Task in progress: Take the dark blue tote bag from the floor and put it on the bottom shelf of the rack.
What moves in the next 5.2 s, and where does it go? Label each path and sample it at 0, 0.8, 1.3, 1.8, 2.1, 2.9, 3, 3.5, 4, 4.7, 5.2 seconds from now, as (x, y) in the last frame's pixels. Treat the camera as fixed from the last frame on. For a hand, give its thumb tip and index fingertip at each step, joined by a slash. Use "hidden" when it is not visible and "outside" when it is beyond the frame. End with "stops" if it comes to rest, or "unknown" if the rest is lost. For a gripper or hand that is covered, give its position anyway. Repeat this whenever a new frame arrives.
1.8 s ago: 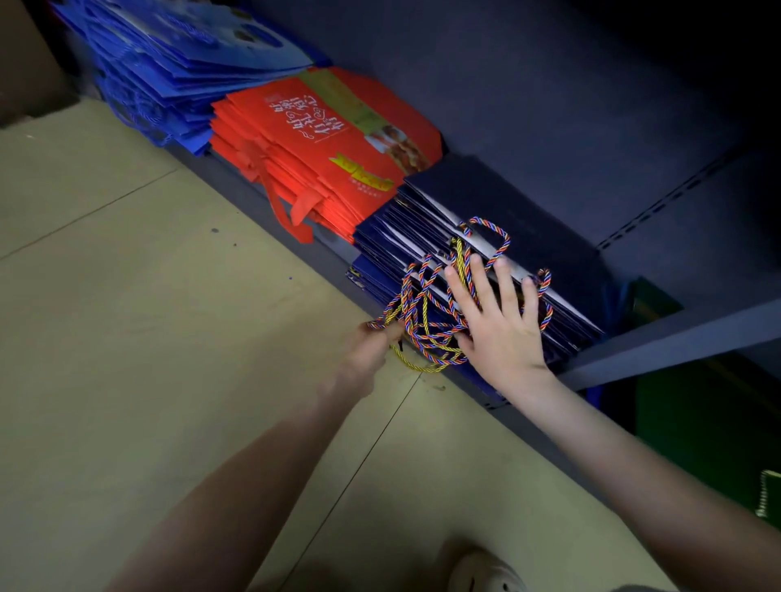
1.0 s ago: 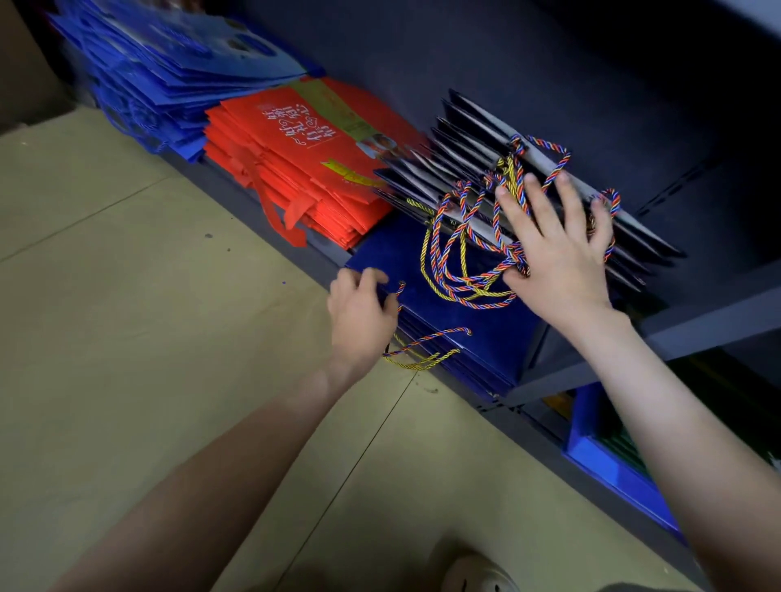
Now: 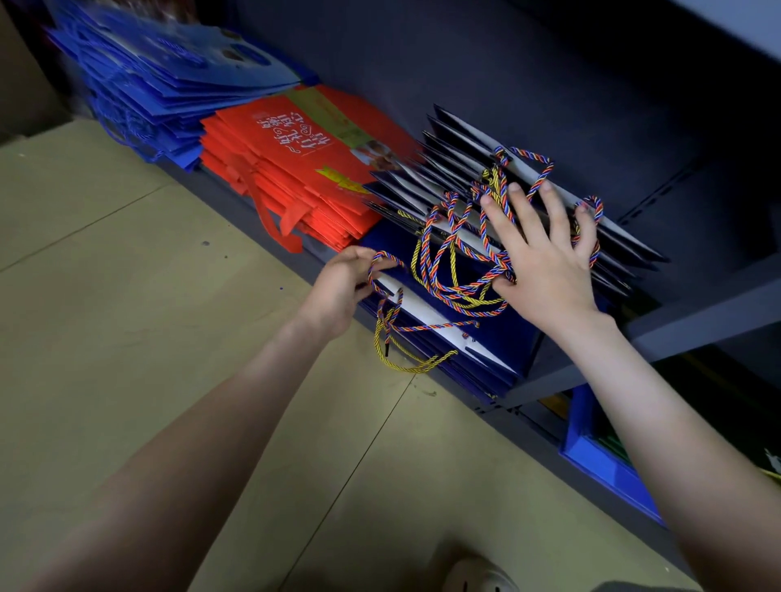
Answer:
left hand: (367, 260)/(373, 262) (378, 293)/(387, 304) (382, 299)/(373, 285) (394, 297)/(387, 247) (374, 301)/(382, 243) (412, 310)/(406, 245) (416, 311)/(400, 247) (410, 299)/(408, 276) (401, 304)/(409, 289) (413, 281)/(411, 275) (412, 272)/(414, 267)
right hand: (504, 278)/(494, 195) (502, 284)/(490, 201) (492, 299)/(476, 224) (493, 300)/(477, 224) (498, 294)/(484, 214) (499, 292)/(486, 208) (501, 290)/(487, 206) (506, 284)/(491, 201) (507, 281)/(493, 198) (491, 285)/(490, 199) (462, 288)/(482, 197)

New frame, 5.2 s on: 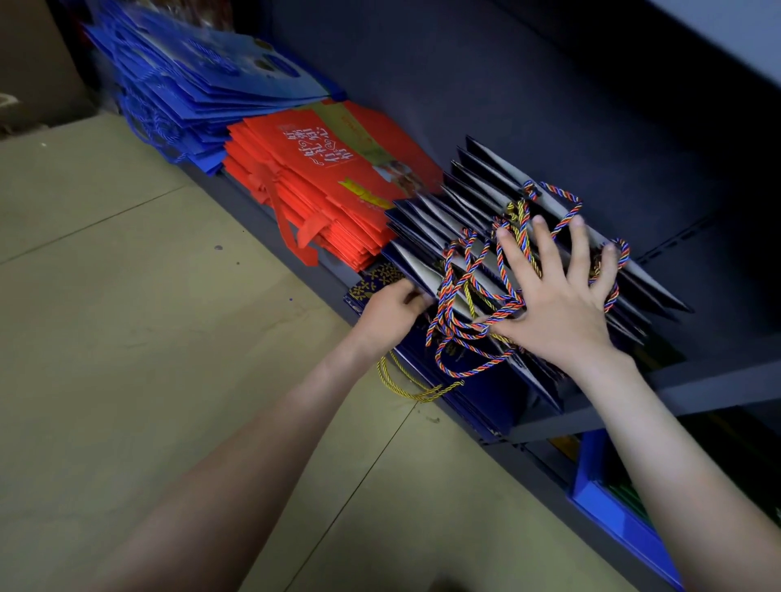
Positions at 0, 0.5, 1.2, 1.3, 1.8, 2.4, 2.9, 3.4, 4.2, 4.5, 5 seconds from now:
stack of dark blue tote bags: (500, 283) (500, 284) (500, 284) (497, 287) (495, 286) (494, 287) (496, 281) (477, 304) (480, 293) (485, 291) (477, 292)
left hand: (428, 297)/(430, 292) (415, 294)/(427, 285) (339, 336)/(350, 346) (343, 335)/(351, 337) (377, 364)/(378, 398) (397, 360)/(397, 361) (372, 369)/(372, 367) (407, 323)/(403, 337) (466, 319)/(421, 300) (457, 311)/(456, 322) (421, 318)/(389, 330)
right hand: (480, 319)/(508, 229) (475, 315)/(507, 229) (491, 309)/(509, 228) (488, 317)/(505, 234) (484, 314)/(503, 236) (481, 318)/(499, 240) (489, 307)/(512, 225) (468, 325)/(504, 238) (487, 322)/(519, 271) (517, 318)/(505, 293) (463, 395)/(462, 342)

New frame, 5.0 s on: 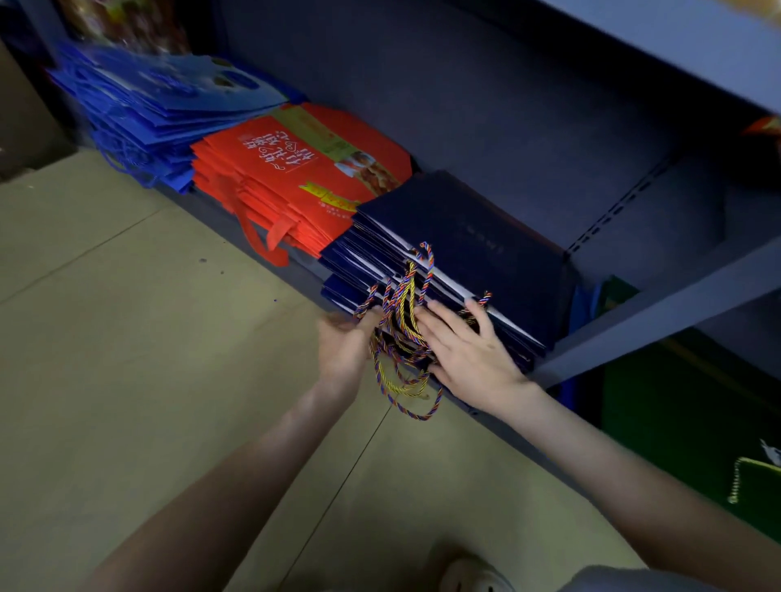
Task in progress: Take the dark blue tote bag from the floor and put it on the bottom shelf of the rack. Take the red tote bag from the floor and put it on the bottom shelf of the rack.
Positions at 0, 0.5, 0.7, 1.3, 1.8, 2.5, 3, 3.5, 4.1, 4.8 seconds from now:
stack of dark blue tote bags: (449, 269) (452, 263) (451, 261) (452, 263) (470, 272) stops
stack of red tote bags: (301, 173) (301, 173) (301, 173) (301, 173) (301, 173) (314, 175) (289, 160) (294, 159) (294, 160) (288, 146)
left hand: (384, 297)/(359, 314) (387, 363)/(423, 276) (377, 334)/(419, 255) (356, 330)/(408, 259) (277, 200)/(276, 136) (222, 243)/(225, 241) (202, 120)/(216, 106) (244, 147)/(263, 138) (214, 184)/(204, 141) (227, 132)/(239, 131)
right hand: (438, 366)/(429, 316) (442, 382)/(431, 299) (447, 378)/(439, 293) (441, 336)/(451, 273) (347, 199)/(373, 124) (283, 260)/(260, 210) (301, 154)/(289, 132) (312, 179)/(266, 127) (288, 215)/(284, 165) (276, 197)/(266, 131)

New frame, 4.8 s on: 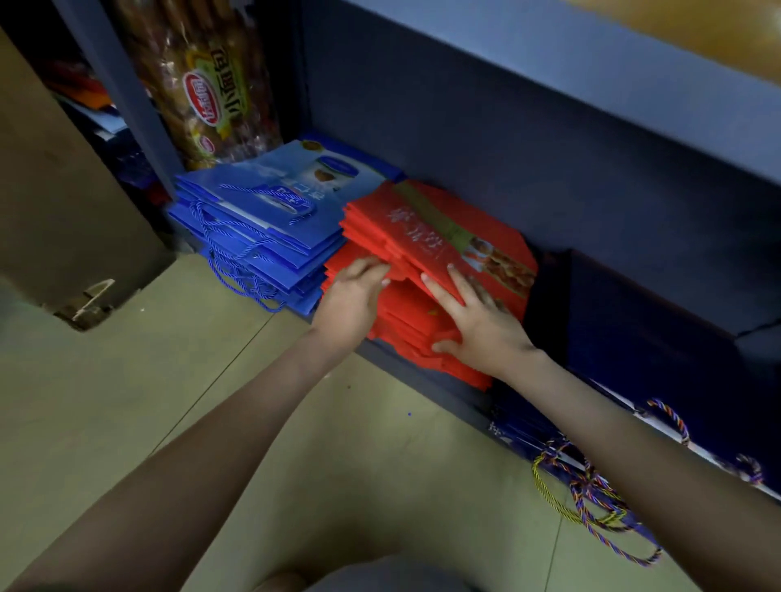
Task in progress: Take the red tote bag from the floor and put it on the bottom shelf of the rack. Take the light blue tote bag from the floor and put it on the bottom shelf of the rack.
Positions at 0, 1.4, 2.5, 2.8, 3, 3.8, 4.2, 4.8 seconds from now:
stack of light blue tote bags: (278, 214) (278, 214) (294, 215) (292, 215) (290, 217) (295, 215) (291, 211) (296, 214)
left hand: (384, 277)/(389, 267) (396, 338)/(399, 296) (240, 248)/(211, 218) (243, 251)/(193, 231) (242, 248)/(219, 250) (215, 222)/(222, 227) (220, 256)/(178, 221) (262, 274)/(218, 242)
right hand: (434, 335)/(425, 270) (423, 348)/(433, 308) (269, 250)/(283, 215) (289, 239)/(327, 191) (283, 244)/(279, 191) (266, 231)/(264, 200) (272, 321)/(245, 266) (289, 305)/(252, 273)

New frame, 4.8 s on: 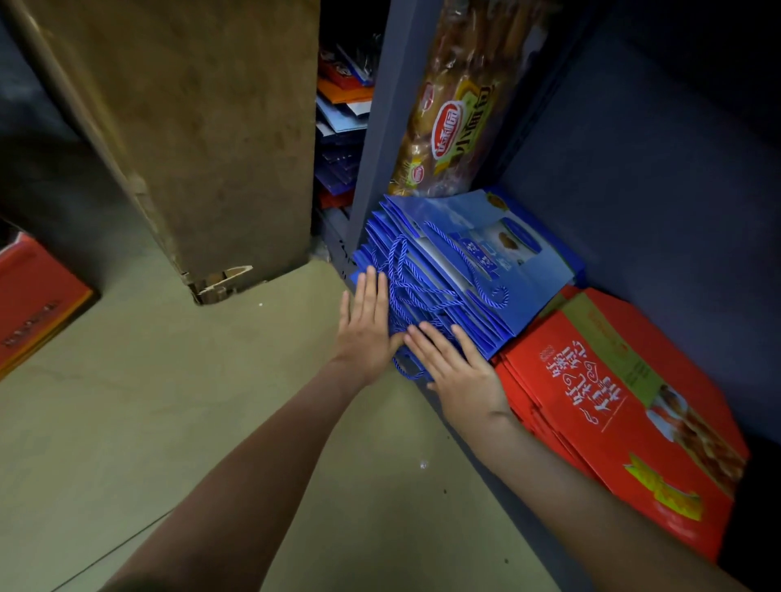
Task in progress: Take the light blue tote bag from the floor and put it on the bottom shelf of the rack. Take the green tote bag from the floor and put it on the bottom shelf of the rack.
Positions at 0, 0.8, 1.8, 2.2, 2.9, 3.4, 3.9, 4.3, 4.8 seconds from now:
left hand: (408, 326)/(376, 273) (392, 289)/(366, 285) (547, 362)/(543, 302) outside outside outside outside outside outside
right hand: (426, 376)/(409, 329) (433, 380)/(441, 305) (546, 426)/(570, 344) outside outside outside outside outside outside

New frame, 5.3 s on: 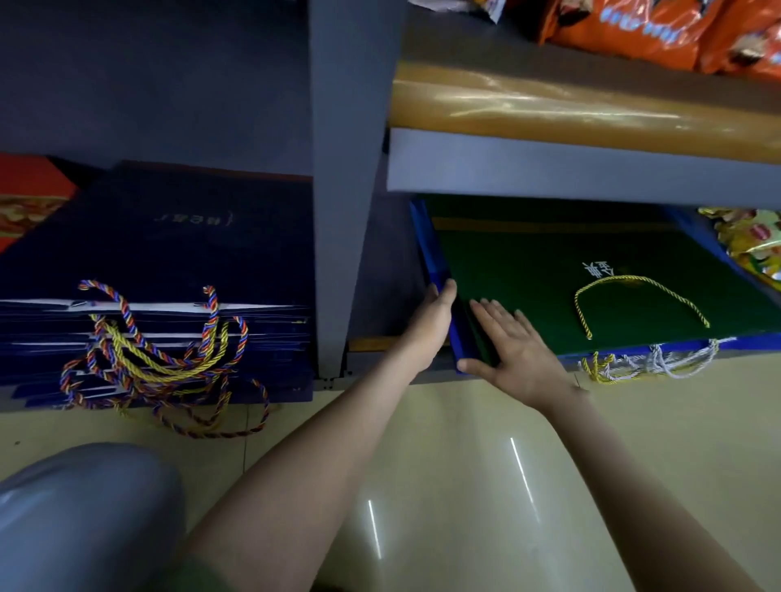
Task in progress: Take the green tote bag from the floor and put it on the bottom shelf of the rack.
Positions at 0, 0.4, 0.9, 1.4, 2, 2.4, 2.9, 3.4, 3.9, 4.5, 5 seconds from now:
green tote bag stack with blue bags underneath: (598, 281) (622, 282) (630, 286) (625, 285) (607, 291) (607, 293) (600, 296) (606, 293) (607, 284) (571, 300) (573, 297)
left hand: (452, 281)/(437, 281) (459, 320)/(452, 291) (474, 373)/(445, 301) (471, 365)/(428, 291) (450, 340)/(431, 293) (458, 304)/(441, 294) (459, 299)/(432, 279) (520, 378)/(532, 332) (498, 351)/(500, 334) (454, 380)/(450, 335) (469, 365)/(456, 332)
right hand: (455, 361)/(475, 295) (483, 331)/(481, 292) (490, 368)/(468, 327) (491, 379)/(472, 350) (460, 381)/(462, 324) (465, 376)/(482, 336) (454, 374)/(459, 337) (532, 381)/(556, 333) (556, 362)/(548, 320) (476, 378)/(494, 332) (513, 375)/(511, 326)

